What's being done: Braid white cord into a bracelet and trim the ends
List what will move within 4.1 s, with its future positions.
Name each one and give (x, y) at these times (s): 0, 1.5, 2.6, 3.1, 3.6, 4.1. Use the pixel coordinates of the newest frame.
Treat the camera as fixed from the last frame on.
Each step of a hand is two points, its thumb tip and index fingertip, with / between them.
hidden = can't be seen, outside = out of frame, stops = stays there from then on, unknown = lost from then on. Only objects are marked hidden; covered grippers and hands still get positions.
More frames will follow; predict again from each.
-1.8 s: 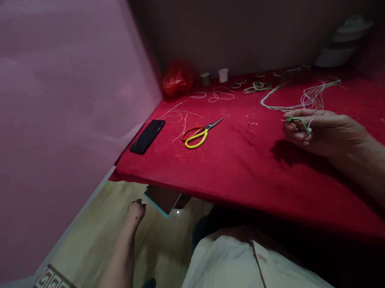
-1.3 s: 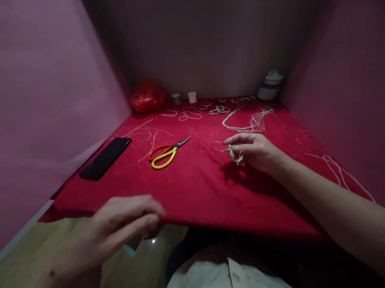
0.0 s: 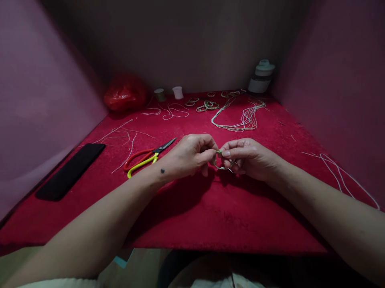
red and yellow scissors: (150, 157) (150, 157) hidden (181, 161) (186, 166) (186, 166)
green and white braided bracelet: (222, 160) (217, 145) (227, 151) stops
left hand: (215, 155)/(217, 157) (212, 143)/(212, 142) unknown
right hand: (221, 156)/(223, 158) (223, 146)/(222, 146) (224, 143)/(224, 140) stops

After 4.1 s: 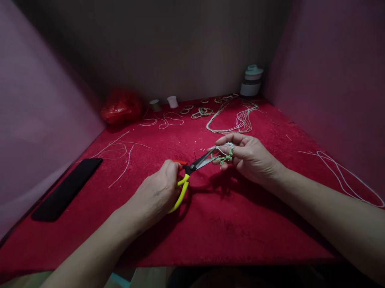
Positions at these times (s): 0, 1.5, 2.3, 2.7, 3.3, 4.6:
red and yellow scissors: (184, 174) (187, 175) (187, 176) (181, 173) (184, 184) (188, 182)
left hand: (181, 180)/(179, 175) (183, 182)/(181, 178) (187, 183)/(181, 184) (181, 181)/(173, 184) (191, 194)/(179, 206) (197, 195)/(182, 202)
right hand: (219, 148)/(220, 144) (216, 152)/(215, 149) (216, 155)/(216, 151) (215, 152)/(214, 151) (215, 149)/(214, 147) (217, 150)/(216, 147)

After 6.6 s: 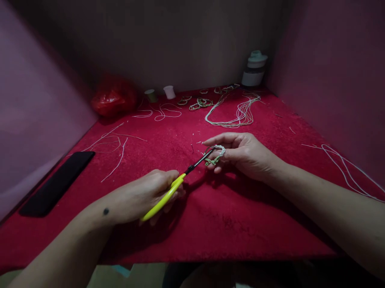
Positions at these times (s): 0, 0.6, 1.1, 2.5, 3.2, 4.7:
red and yellow scissors: (183, 177) (151, 149) stops
green and white braided bracelet: (215, 155) (215, 140) (212, 145) (218, 161) (219, 159) (210, 161)
left hand: (190, 192)/(177, 201) (152, 153)/(146, 157) (214, 143)/(209, 152) (209, 158)/(209, 160) (176, 140)/(175, 144) (210, 160)/(209, 154)
right hand: (213, 156)/(206, 145) (214, 137)/(212, 147) (213, 143)/(214, 152) (208, 153)/(212, 158) (208, 156)/(215, 162) (215, 155)/(210, 145)

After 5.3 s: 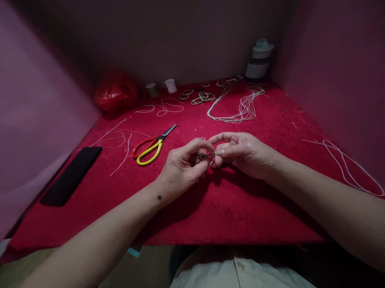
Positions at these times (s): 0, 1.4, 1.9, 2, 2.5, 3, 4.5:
left hand: (214, 160)/(213, 153) (217, 157)/(216, 160) (215, 157)/(216, 165) (215, 158)/(215, 166) (215, 162)/(215, 169) (213, 163)/(214, 168) (210, 160)/(209, 169)
right hand: (217, 154)/(211, 143) (217, 157)/(211, 143) (216, 158)/(210, 144) (215, 158)/(210, 144) (213, 161)/(209, 147) (214, 160)/(210, 146) (214, 165)/(211, 156)

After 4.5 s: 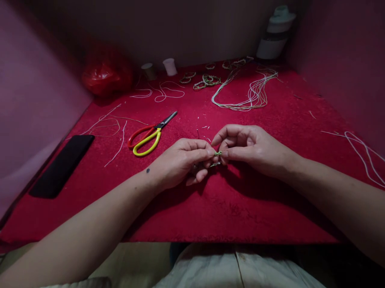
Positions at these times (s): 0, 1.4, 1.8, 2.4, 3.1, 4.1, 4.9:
red and yellow scissors: (153, 133) (153, 133) (162, 137) (175, 144) (179, 155) (183, 163) (185, 166)
green and white braided bracelet: (215, 158) (217, 154) (223, 156) (239, 148) (244, 163) (250, 172) (252, 172)
left hand: (216, 152)/(214, 162) (212, 138)/(210, 152) unknown
right hand: (220, 157)/(218, 147) (211, 150)/(217, 148) (217, 150)/(218, 148) (231, 143)/(233, 136) (235, 161)/(234, 157) (241, 170)/(238, 168) (241, 173)/(239, 170)

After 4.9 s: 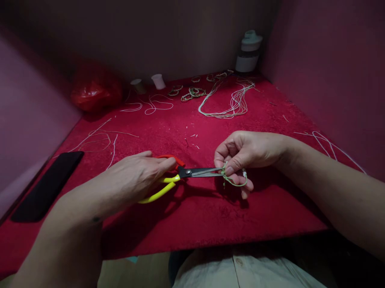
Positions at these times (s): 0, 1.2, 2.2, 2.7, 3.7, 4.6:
red and yellow scissors: (176, 174) (178, 174) (153, 158) (138, 148) (138, 148) (147, 144)
green and white braided bracelet: (234, 175) (237, 174) (220, 158) (212, 156) (213, 160) (218, 152)
right hand: (225, 176)/(224, 174) (227, 177)/(225, 174) (217, 159)/(215, 151) (206, 154)/(210, 147) (207, 156)/(210, 156) (208, 145)/(213, 146)

